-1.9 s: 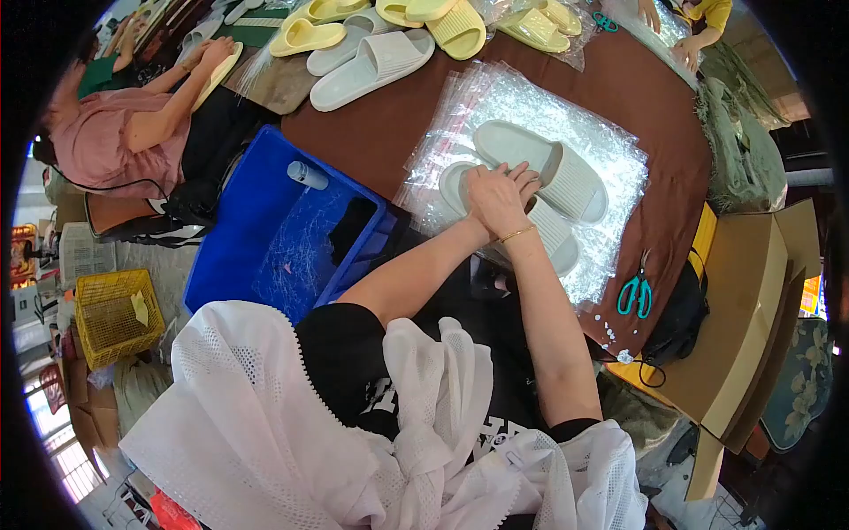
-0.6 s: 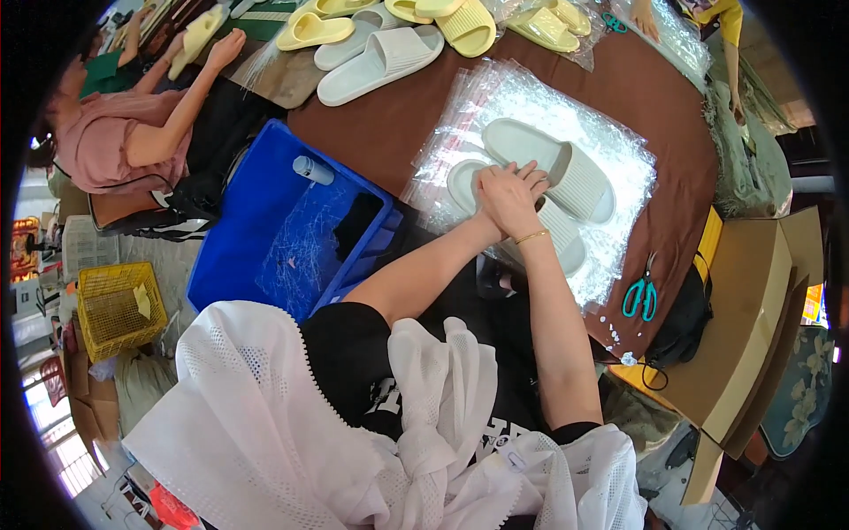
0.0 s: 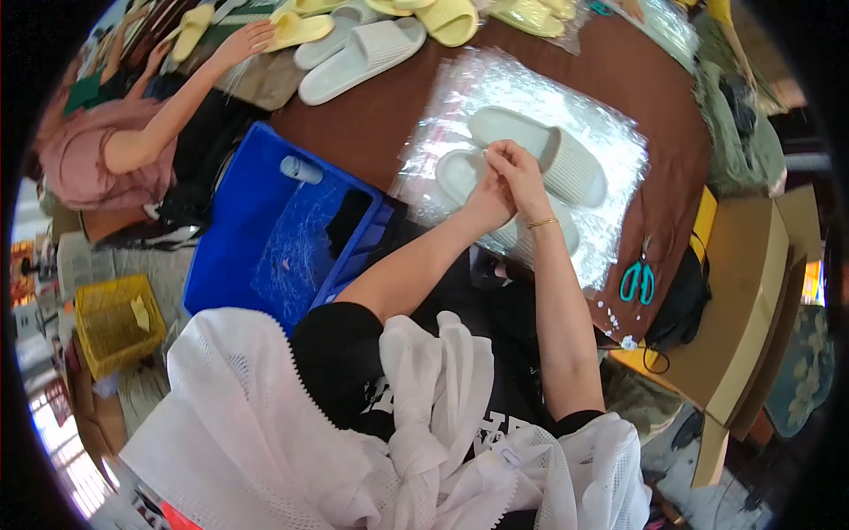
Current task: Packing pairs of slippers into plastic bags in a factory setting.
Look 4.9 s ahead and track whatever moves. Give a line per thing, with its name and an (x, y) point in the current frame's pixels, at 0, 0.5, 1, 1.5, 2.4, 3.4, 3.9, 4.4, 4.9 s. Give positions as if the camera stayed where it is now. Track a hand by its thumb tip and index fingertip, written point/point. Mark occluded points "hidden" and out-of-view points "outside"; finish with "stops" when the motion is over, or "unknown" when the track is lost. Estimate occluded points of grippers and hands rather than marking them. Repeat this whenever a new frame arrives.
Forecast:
pair of light gray slippers: (528, 179) (528, 179) (528, 179) (528, 179) (523, 177) (327, 37) (330, 44) stops
left hand: (526, 191)/(527, 165) (513, 180)/(527, 161) (510, 177)/(524, 158) (520, 189)/(529, 169) (532, 183)/(539, 172) (316, 52)/(300, 47) (407, 77)/(417, 66) (462, 257)/(475, 244) (473, 228)/(499, 195)
right hand: (490, 157)/(489, 159) (623, 323)/(620, 322) (624, 341)/(627, 345) (626, 341)/(626, 344) (597, 311)/(603, 298) (598, 307)/(603, 297) (599, 310)/(605, 300) (625, 269)/(621, 257) (609, 251)/(615, 232)

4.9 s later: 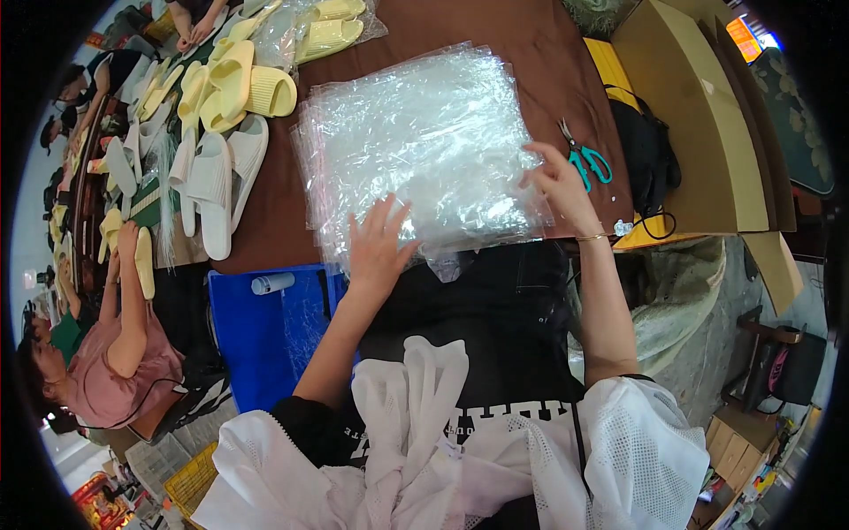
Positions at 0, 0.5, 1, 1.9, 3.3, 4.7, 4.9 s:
left hand: (404, 241)/(399, 200) (348, 239)/(342, 226) (325, 232)/(325, 210) (394, 216)/(382, 181) (406, 140)/(392, 115) (432, 78)/(428, 82) (417, 80)/(408, 55)
right hand: (534, 168)/(527, 148) (533, 185)/(532, 186) (542, 191)/(540, 190) (494, 193)/(505, 160) (481, 151)/(480, 122) (471, 212)/(441, 188) (471, 217)/(442, 189)

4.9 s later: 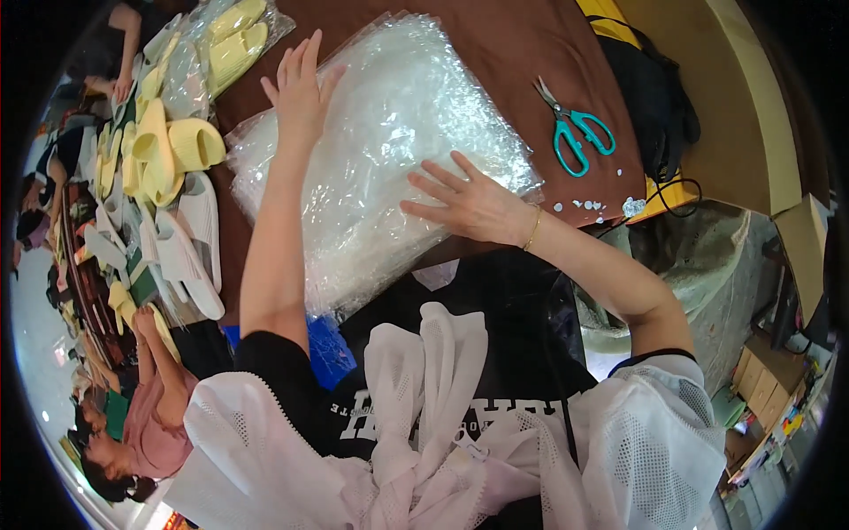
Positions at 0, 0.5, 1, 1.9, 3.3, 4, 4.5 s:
bagged yellow slippers: hidden hidden hidden hidden (684, 265) (676, 254) (653, 264)
left hand: (342, 75)/(323, 47) (343, 203)/(318, 169) (361, 232)/(342, 196) unknown
right hand: (450, 222)/(406, 204) (458, 243)/(425, 221) (650, 263)/(653, 262) (682, 267)/(682, 263) (664, 284)/(682, 276) (672, 270)/(682, 271) (663, 289)/(659, 282)

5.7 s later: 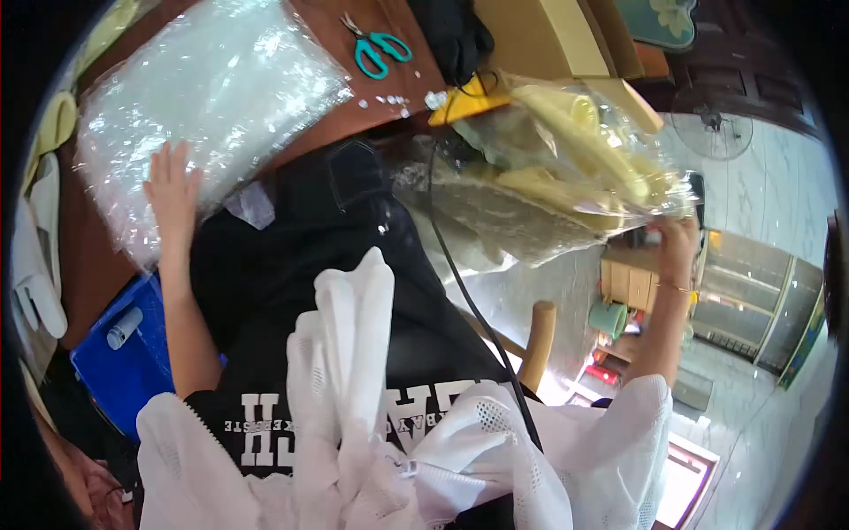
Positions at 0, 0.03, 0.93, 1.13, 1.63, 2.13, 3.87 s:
bagged yellow slippers: (584, 152) (588, 142) hidden outside outside stops

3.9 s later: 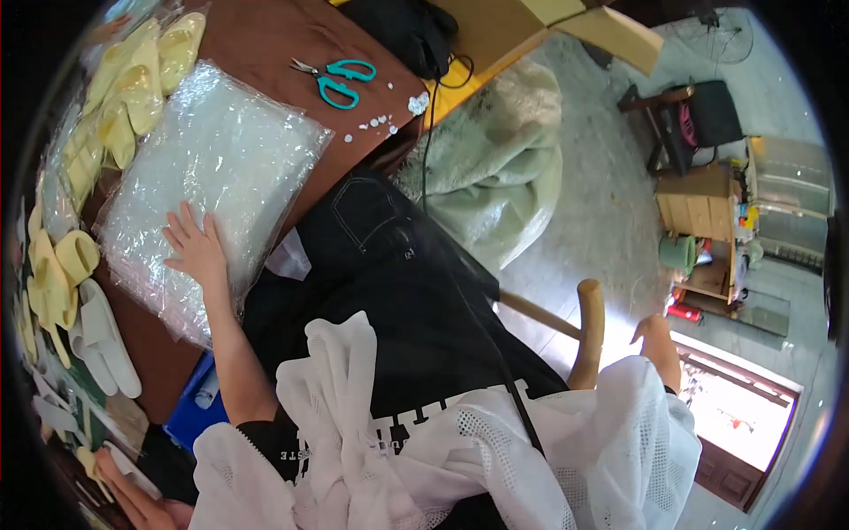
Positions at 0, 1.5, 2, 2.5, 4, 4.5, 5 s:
bagged black slippers: hidden (490, 120) (475, 125) (517, 123) (94, 175) stops
right hand: (598, 366)/(596, 360) (463, 183)/(459, 178) (473, 139)/(469, 152) (527, 151)/(519, 154) (376, 67)/(374, 86) (488, 165)/(491, 160) (520, 203)/(522, 195)

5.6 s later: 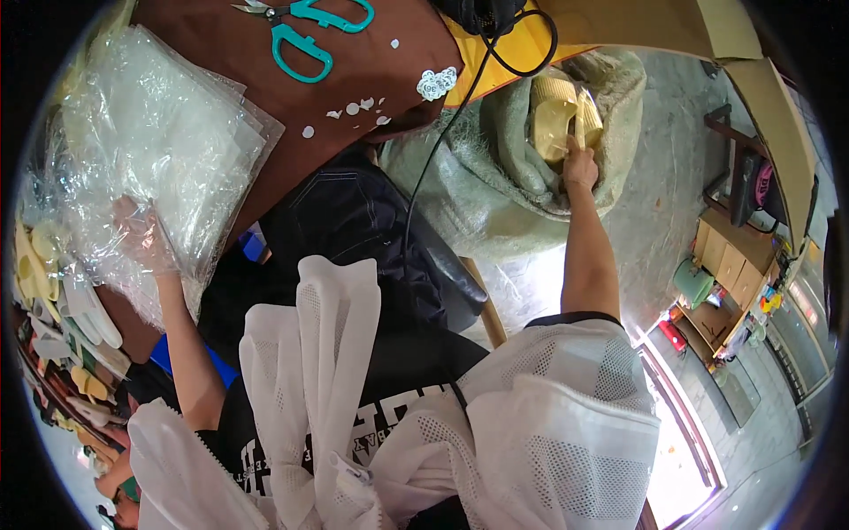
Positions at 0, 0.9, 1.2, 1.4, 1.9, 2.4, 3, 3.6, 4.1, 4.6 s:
stack of clear plastic bags: (166, 159) (166, 159) (166, 159) (166, 159) (166, 159) (158, 176) (136, 201) (157, 191) stops
bagged yellow slippers: (564, 117) (731, 130) hidden hidden hidden hidden hidden hidden hidden hidden
left hand: (145, 206)/(122, 198) (133, 224)/(131, 186) (169, 180)/(136, 175) (172, 179)/(137, 174) (173, 180)/(139, 176) (168, 184)/(139, 176) (137, 266)/(127, 251) (191, 222)/(191, 196) (535, 377)/(553, 316) (507, 422)/(519, 397)
right hand: (573, 154)/(569, 133) (705, 229)/(706, 223) unknown

